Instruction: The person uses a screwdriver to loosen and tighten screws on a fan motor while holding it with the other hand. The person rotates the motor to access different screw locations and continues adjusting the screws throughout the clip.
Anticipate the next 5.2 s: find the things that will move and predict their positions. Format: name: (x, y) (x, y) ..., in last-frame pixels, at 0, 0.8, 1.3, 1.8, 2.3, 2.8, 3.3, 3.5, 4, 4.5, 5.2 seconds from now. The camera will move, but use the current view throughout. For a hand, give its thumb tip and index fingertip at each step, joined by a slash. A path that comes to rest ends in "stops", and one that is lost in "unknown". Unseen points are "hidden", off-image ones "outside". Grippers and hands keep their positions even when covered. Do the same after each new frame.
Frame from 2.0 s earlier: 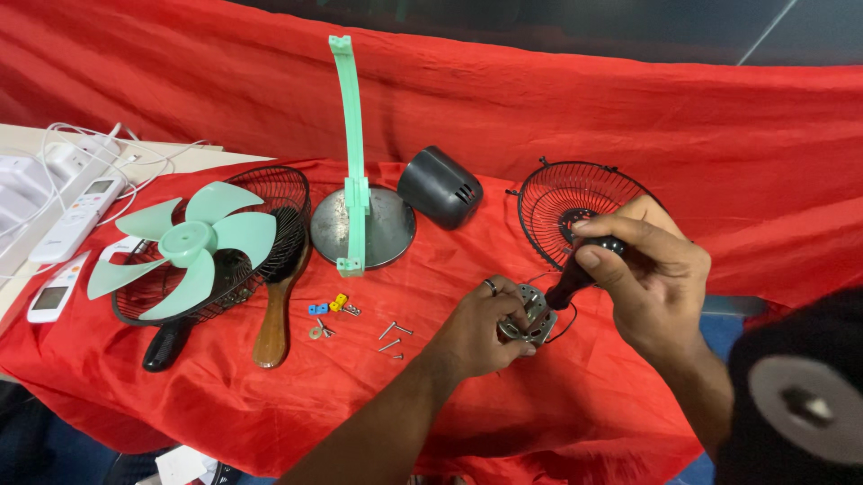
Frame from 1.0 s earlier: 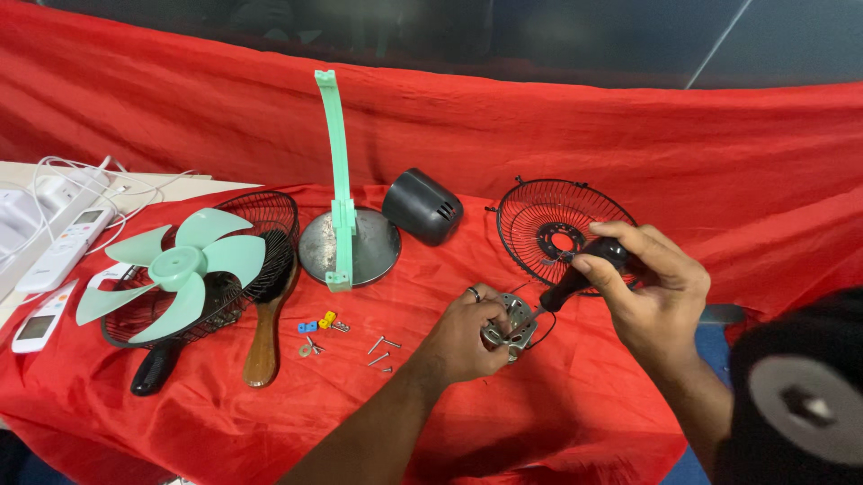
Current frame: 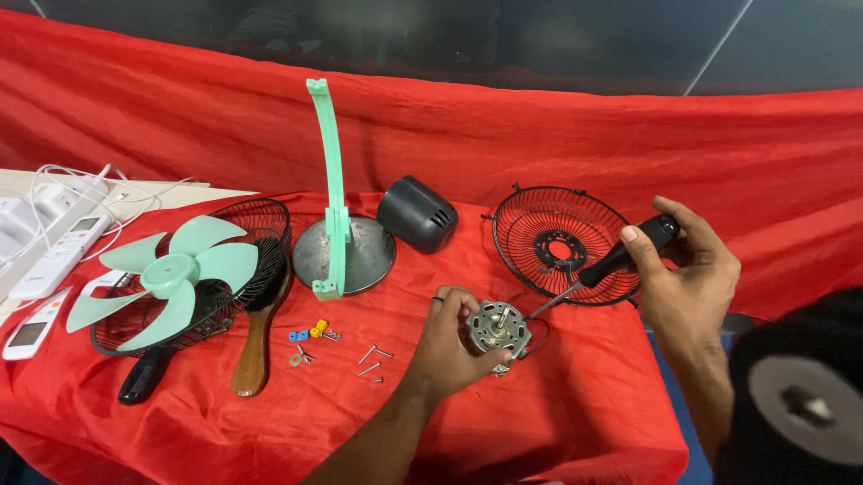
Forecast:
black-handled screwdriver: (599, 272) (600, 273) (565, 247) (496, 259) (482, 260) (480, 257) (491, 261) stops
left hand: (508, 355)/(475, 307) (497, 362)/(477, 290) (494, 335)/(483, 323) (499, 343)/(477, 336) (489, 344)/(482, 330) (500, 335)/(488, 329) (499, 335)/(483, 325) stops
right hand: (629, 232)/(656, 200) (627, 238)/(654, 202) (596, 208)/(624, 157) (497, 236)/(499, 183) (483, 240)/(485, 188) (471, 234)/(469, 197) (501, 230)/(488, 199) (507, 231)/(493, 204) (496, 231)/(496, 212) (501, 232)/(498, 206) (509, 231)/(497, 205)

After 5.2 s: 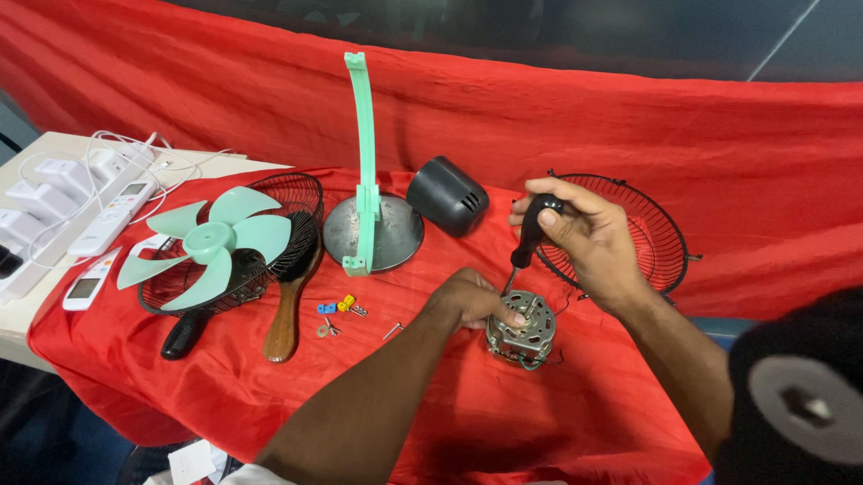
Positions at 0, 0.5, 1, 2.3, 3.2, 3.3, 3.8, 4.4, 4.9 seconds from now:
left hand: (519, 322)/(505, 313) (521, 326)/(502, 317) (523, 328)/(502, 315) (526, 325)/(489, 305) (528, 334)/(494, 324) (529, 335)/(495, 324) (531, 334)/(495, 312) (527, 340)/(491, 304) (530, 339)/(489, 303)
right hand: (543, 218)/(532, 191) (536, 217)/(531, 196) (552, 207)/(537, 202) (554, 213)/(530, 210) (540, 212)/(527, 217) (533, 217)/(526, 216) (531, 222)/(515, 211) (528, 221)/(517, 212) (552, 208)/(525, 213)

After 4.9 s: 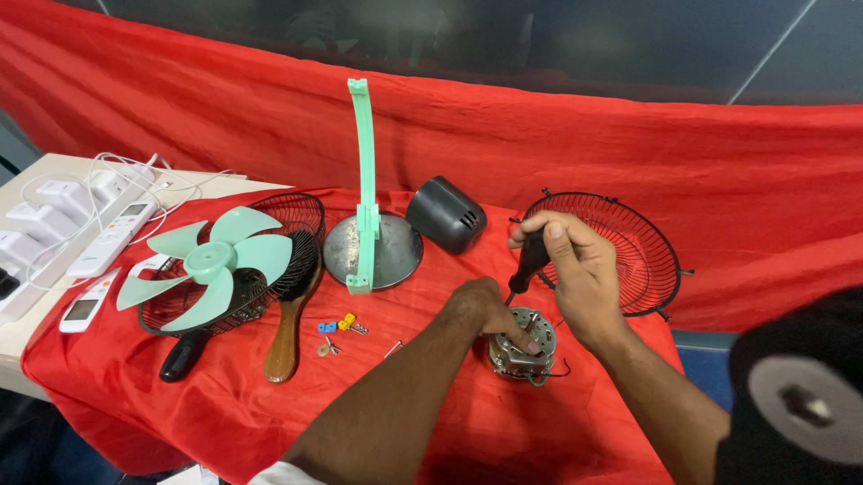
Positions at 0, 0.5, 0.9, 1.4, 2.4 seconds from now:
right hand: (551, 225)/(525, 230) (536, 232)/(520, 226) (538, 224)/(525, 233) (563, 216)/(534, 215) (530, 231)/(523, 230)

